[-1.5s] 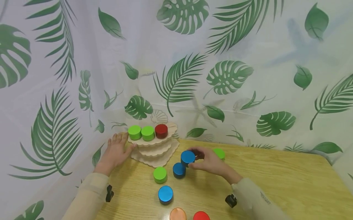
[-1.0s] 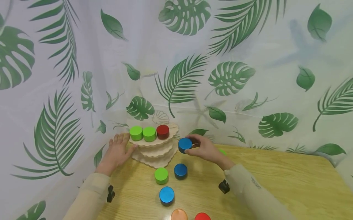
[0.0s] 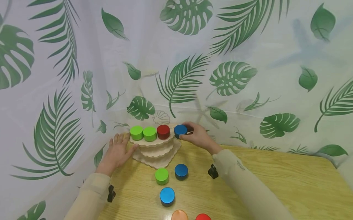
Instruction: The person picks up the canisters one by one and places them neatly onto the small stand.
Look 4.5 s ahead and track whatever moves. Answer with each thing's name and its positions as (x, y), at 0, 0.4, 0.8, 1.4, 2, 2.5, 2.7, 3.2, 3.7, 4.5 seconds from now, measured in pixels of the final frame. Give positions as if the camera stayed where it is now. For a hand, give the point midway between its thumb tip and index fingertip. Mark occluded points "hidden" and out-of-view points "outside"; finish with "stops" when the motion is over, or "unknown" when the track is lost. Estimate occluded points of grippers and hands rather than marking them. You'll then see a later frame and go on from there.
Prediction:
blue round canister: (180, 131) (180, 130) (178, 129) (176, 127) stops
right hand: (186, 129) (185, 128) (184, 127) (182, 125) (181, 124) (180, 124) (180, 124) (182, 124) (187, 132) (191, 149)

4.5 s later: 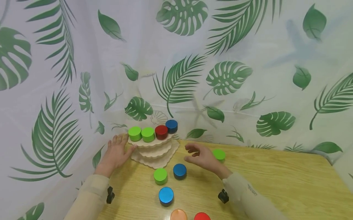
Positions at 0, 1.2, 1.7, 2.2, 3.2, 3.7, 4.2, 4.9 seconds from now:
blue round canister: (180, 171) (180, 171) (180, 171) (180, 171) (168, 160) (161, 155) (159, 154) (156, 152)
right hand: (190, 149) (188, 164) (185, 165) (185, 165) (174, 155) (168, 151) (165, 149) (165, 150)

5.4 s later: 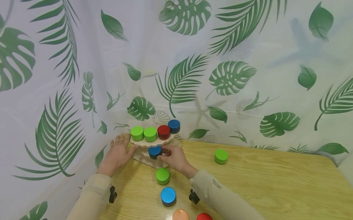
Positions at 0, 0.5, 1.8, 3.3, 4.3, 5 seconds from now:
blue round canister: (155, 152) (153, 151) (148, 150) stops
right hand: (165, 149) (164, 149) (162, 149) (209, 149) (224, 148) (224, 153)

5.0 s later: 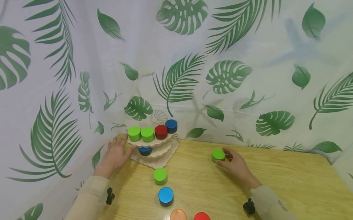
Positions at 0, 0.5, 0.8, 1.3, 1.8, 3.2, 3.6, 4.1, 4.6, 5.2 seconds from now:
green round canister: (218, 156) (218, 156) (218, 155) (218, 153) (214, 153) (194, 152) (188, 152) (180, 152) (174, 151) (168, 151)
right hand: (221, 151) (221, 151) (221, 150) (220, 148) (216, 149) (198, 147) (193, 147) (185, 147) (179, 146) (173, 147)

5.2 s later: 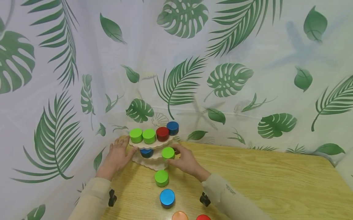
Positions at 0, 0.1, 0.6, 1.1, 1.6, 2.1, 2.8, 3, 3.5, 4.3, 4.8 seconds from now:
green round canister: (168, 154) (167, 154) (164, 154) (163, 153) (162, 153) (161, 153) (161, 153) (160, 152) stops

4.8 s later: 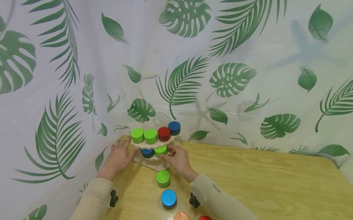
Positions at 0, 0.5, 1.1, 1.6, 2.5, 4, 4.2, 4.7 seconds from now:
green round canister: (163, 178) (163, 178) (163, 178) (163, 178) (163, 178) (171, 169) (173, 164) (175, 158)
right hand: (169, 149) (174, 152) (173, 163) (171, 169) (170, 171) (176, 164) (179, 160) (180, 153)

